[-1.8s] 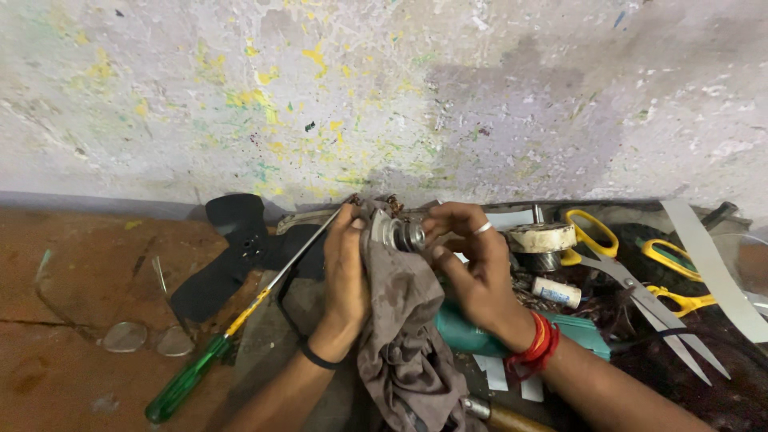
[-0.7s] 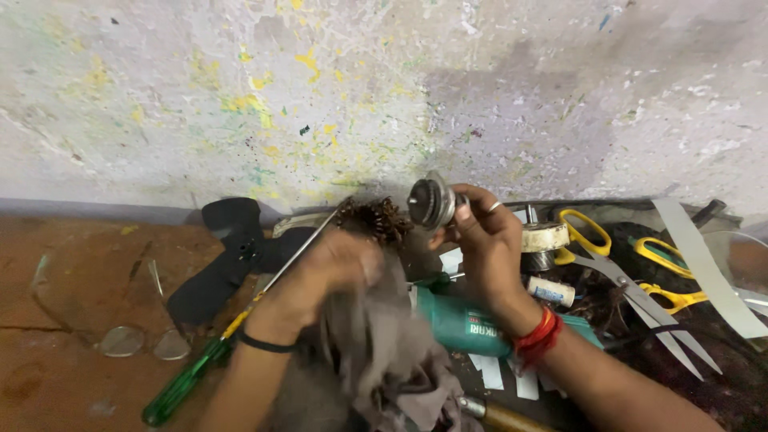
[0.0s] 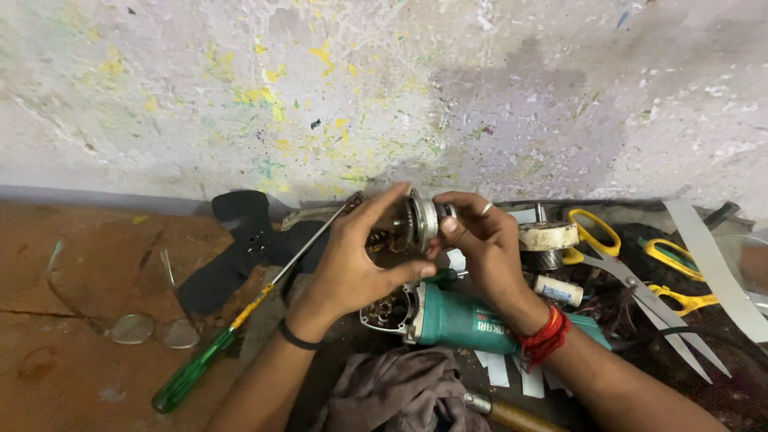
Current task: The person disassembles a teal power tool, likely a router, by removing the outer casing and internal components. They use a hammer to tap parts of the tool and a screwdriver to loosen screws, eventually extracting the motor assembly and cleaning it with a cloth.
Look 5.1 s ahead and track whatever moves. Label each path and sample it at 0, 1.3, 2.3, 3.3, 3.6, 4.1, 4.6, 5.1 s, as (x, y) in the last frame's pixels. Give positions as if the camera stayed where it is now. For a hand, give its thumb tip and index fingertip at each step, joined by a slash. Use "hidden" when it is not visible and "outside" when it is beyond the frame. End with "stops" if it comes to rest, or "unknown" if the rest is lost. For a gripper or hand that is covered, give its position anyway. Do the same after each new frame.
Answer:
metal gear and spindle assembly: (420, 221) (408, 223) (405, 223) (405, 224) (404, 223) (400, 217) (419, 222) (452, 218)
dark round flange nut: (446, 216) (431, 222) (432, 221) (446, 245) (451, 240) hidden hidden hidden
left hand: (429, 275)/(408, 186) (398, 233)/(385, 182) (395, 233)/(383, 189) (399, 235)/(383, 190) (398, 234)/(380, 187) (387, 227)/(378, 185) (409, 242)/(397, 185) (375, 213)/(382, 225)
right hand: (445, 221)/(436, 203) (436, 221)/(428, 213) (459, 198)/(437, 205) (434, 222)/(423, 222) (447, 218)/(435, 222) (428, 239)/(422, 224) (417, 250)/(420, 232) (490, 206)/(440, 235)

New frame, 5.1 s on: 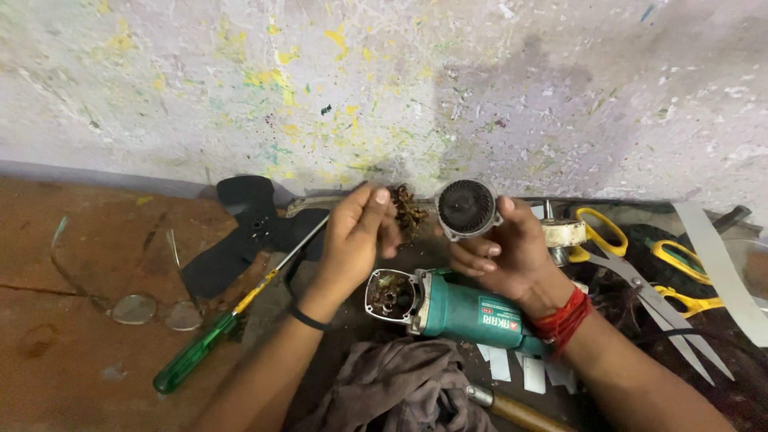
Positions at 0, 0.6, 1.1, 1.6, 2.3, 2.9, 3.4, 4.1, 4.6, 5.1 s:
metal gear and spindle assembly: (466, 209) (404, 212) (372, 200) (390, 193) (403, 203) (403, 209) (411, 215) (418, 230) (421, 232) (401, 209)
green-handled screwdriver with bare shaft: hidden hidden hidden hidden (541, 164) (514, 246) (563, 258) (535, 281) (543, 276) (535, 266)
left hand: (385, 201)/(392, 214) (430, 234)/(410, 175) (347, 172)/(372, 179) (391, 230)/(390, 163) (418, 233)/(405, 180) (421, 232)/(411, 181) (424, 242)/(422, 188) (429, 261)/(434, 200) (431, 263)/(436, 205) (416, 233)/(408, 186)
right hand: (506, 198)/(453, 225) (455, 208)/(444, 237) (475, 255)/(477, 250) (466, 271)/(461, 261) (519, 170)/(531, 170) (445, 218)/(449, 206) (489, 226)/(487, 210) (467, 248)/(476, 252) (469, 255)/(477, 260) (469, 265)/(472, 256)

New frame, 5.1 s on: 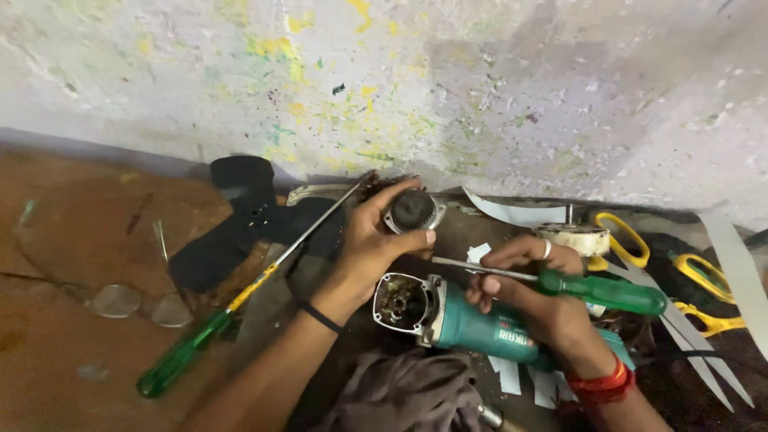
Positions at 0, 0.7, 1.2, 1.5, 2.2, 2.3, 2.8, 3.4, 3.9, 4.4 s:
green-handled screwdriver with bare shaft: (564, 284) (478, 217) (460, 236) (469, 243) (458, 248) (458, 246) (457, 244) (454, 247) (461, 247) (464, 249)
right hand: (489, 279)/(492, 268) (434, 264)/(435, 269) (428, 279)/(428, 279) (426, 286)/(428, 289) (425, 292)/(426, 289) (425, 290)/(425, 288) (426, 288)/(426, 286) (423, 283)/(424, 278) (421, 287)/(424, 283) (422, 291)/(425, 288)

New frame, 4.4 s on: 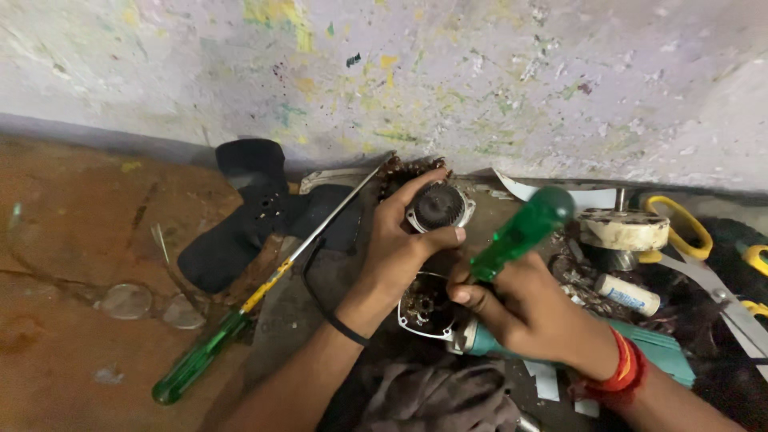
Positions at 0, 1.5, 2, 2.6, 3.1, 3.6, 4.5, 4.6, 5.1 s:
green-handled screwdriver with bare shaft: (506, 247) (480, 246) (482, 252) (488, 255) (483, 252) (483, 256) (493, 263) stops

